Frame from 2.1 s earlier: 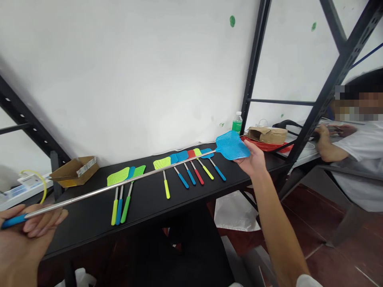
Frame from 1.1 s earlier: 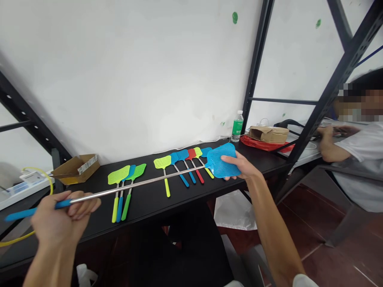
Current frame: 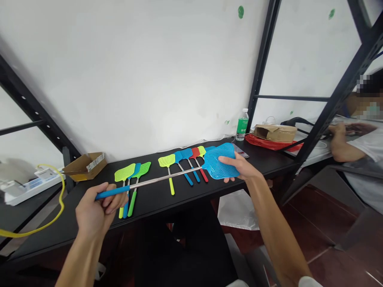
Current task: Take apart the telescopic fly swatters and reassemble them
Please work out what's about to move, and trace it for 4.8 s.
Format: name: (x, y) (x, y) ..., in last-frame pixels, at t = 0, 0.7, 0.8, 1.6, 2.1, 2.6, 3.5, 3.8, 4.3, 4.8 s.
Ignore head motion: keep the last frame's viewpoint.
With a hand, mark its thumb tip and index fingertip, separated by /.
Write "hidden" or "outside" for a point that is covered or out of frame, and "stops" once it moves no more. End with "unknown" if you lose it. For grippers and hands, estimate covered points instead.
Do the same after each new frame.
blue telescopic fly swatter: (171, 176) (182, 183) (179, 183) (187, 183) (156, 173) (158, 176) stops
green telescopic fly swatter: (136, 185) (136, 185) (136, 185) (136, 185) (136, 185) (136, 185) (131, 186) (129, 185) (157, 170) (182, 177)
yellow telescopic fly swatter: (124, 185) (124, 185) (124, 185) (124, 185) (124, 185) (124, 185) (106, 191) stops
left hand: (106, 183)/(98, 205) (136, 204)/(124, 217) (138, 204)/(125, 217) (161, 200)/(163, 194) (152, 183)/(155, 182) (166, 192)/(165, 182) (128, 195)/(125, 196) (125, 195)/(123, 198) (150, 188)/(148, 187) (173, 197)/(172, 197)
right hand: (221, 159)/(218, 158) (225, 160)/(219, 158) (221, 160)/(217, 160) (208, 164)/(202, 165) (214, 152)/(209, 148) (207, 156)/(202, 154) (203, 159)/(198, 159) (202, 160)/(198, 159) (198, 161)/(192, 164) (187, 171)/(181, 176)

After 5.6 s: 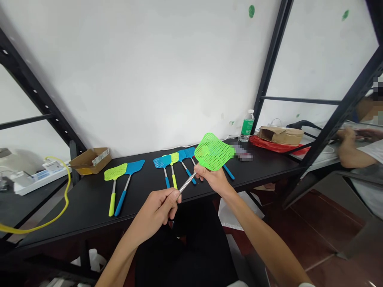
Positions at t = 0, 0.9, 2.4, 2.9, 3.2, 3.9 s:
green telescopic fly swatter: (191, 177) (193, 168) (196, 167) (191, 164) (200, 162) (200, 159)
left hand: (179, 193)/(181, 207) (162, 192)/(161, 191) (150, 195)/(151, 191) (129, 192)/(131, 184) (144, 192)/(144, 185) (124, 186)/(122, 184)
right hand: (194, 167)/(196, 173) (221, 145)/(208, 154) (223, 145)/(216, 154) (240, 139)/(231, 145) (231, 141)/(222, 150) (246, 139)/(239, 147)

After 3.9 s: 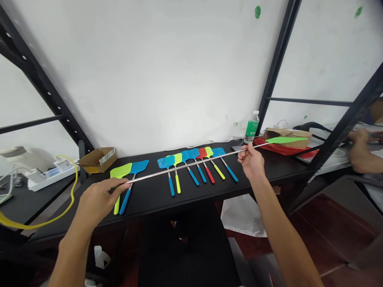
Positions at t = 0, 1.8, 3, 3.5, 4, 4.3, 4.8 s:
green telescopic fly swatter: (203, 160) (161, 169) (185, 173) (178, 171) (185, 166) (185, 166) (189, 167)
right hand: (250, 140)/(243, 148) (234, 148)/(228, 147) (290, 151)/(282, 154) (283, 149)/(274, 153) (268, 146)/(260, 151) (262, 145)/(253, 154) (268, 145)/(256, 154)

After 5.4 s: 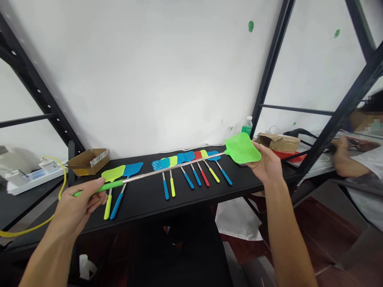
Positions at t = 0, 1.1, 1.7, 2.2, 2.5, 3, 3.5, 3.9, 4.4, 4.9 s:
green telescopic fly swatter: (177, 167) (188, 181) (179, 185) (190, 188) (190, 193) (153, 175) (158, 178) (154, 180) stops
right hand: (257, 145)/(251, 143) (225, 160)/(218, 154) (207, 166)/(200, 161) (214, 164)/(206, 161) (211, 162)/(206, 159) (215, 158)/(209, 156) (213, 160)/(206, 160) (210, 161)/(204, 161) (208, 163)/(202, 163) (207, 164)/(201, 164)

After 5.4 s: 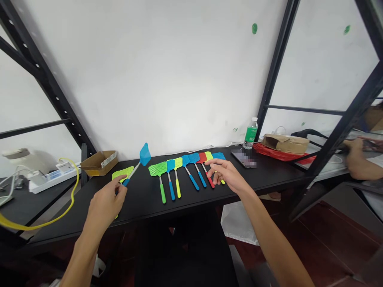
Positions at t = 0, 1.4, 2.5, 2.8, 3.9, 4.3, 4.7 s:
blue telescopic fly swatter: (133, 172) (201, 175) (200, 185) (204, 180) (209, 181) (214, 179) (203, 177)
left hand: (124, 186)/(127, 178) (178, 195)/(180, 191) (180, 202)/(173, 219) (180, 202)/(175, 213) (171, 200)/(165, 201) (170, 203)/(173, 202) (145, 200)/(146, 198)
right hand: (211, 164)/(205, 166) (205, 165)/(194, 175) (195, 176)/(203, 191) (201, 170)/(208, 185) (197, 171)/(201, 191) (198, 174)/(208, 194) (219, 160)/(230, 179)

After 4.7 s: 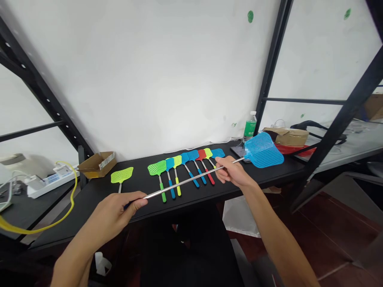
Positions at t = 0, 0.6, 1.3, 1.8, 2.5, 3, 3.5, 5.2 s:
blue telescopic fly swatter: (200, 175) (198, 166) (205, 170) (197, 172) (187, 165) (171, 169) (158, 173) (181, 176)
left hand: (144, 201)/(144, 199) (129, 196)/(128, 190) (157, 199)/(158, 192) (142, 199)/(143, 196) (128, 185)/(127, 172) (144, 181)/(151, 185) (85, 180)/(90, 201) (68, 189)/(68, 204)
right hand: (217, 157)/(229, 175) (231, 144)/(232, 163) (229, 144)/(234, 165) (231, 146)/(241, 162) (236, 145)/(241, 158) (229, 145)/(231, 155) (230, 145)/(227, 154) (300, 144)/(284, 135)

